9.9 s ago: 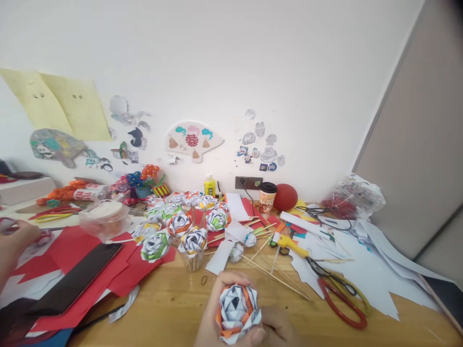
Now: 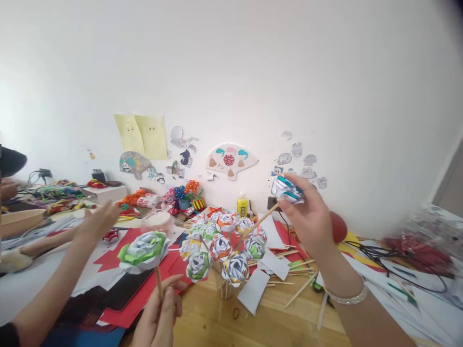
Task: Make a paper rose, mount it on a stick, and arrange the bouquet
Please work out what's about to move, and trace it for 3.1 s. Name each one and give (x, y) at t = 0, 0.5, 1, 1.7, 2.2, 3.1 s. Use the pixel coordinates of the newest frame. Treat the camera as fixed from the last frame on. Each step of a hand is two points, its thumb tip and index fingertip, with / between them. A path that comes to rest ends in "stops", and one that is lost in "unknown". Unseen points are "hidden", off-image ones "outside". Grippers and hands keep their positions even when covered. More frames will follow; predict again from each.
blue and white paper rose on a stick: (287, 190) (242, 228) (240, 231) (226, 238) stops
green and white paper rose on a stick: (143, 251) (175, 236) (193, 208) (231, 146) (193, 215) (205, 237)
left hand: (176, 290)/(179, 280) (188, 276)/(188, 261) unknown
right hand: (285, 194)/(288, 173) (238, 238)/(237, 218) (242, 244)/(237, 217) (226, 160)/(215, 130) (190, 229)/(169, 212) (233, 216)/(226, 200)

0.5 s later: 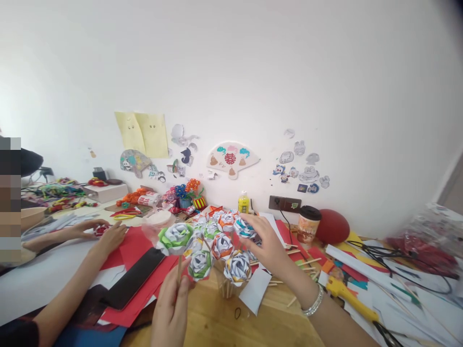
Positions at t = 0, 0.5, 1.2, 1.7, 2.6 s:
blue and white paper rose on a stick: (245, 228) (243, 231) (229, 239) stops
green and white paper rose on a stick: (176, 236) (194, 208) (235, 144) (195, 214) (207, 237)
right hand: (240, 238)/(238, 218) (245, 245)/(239, 216) (229, 158)/(218, 127) (191, 229)/(169, 211) (235, 216)/(228, 200)

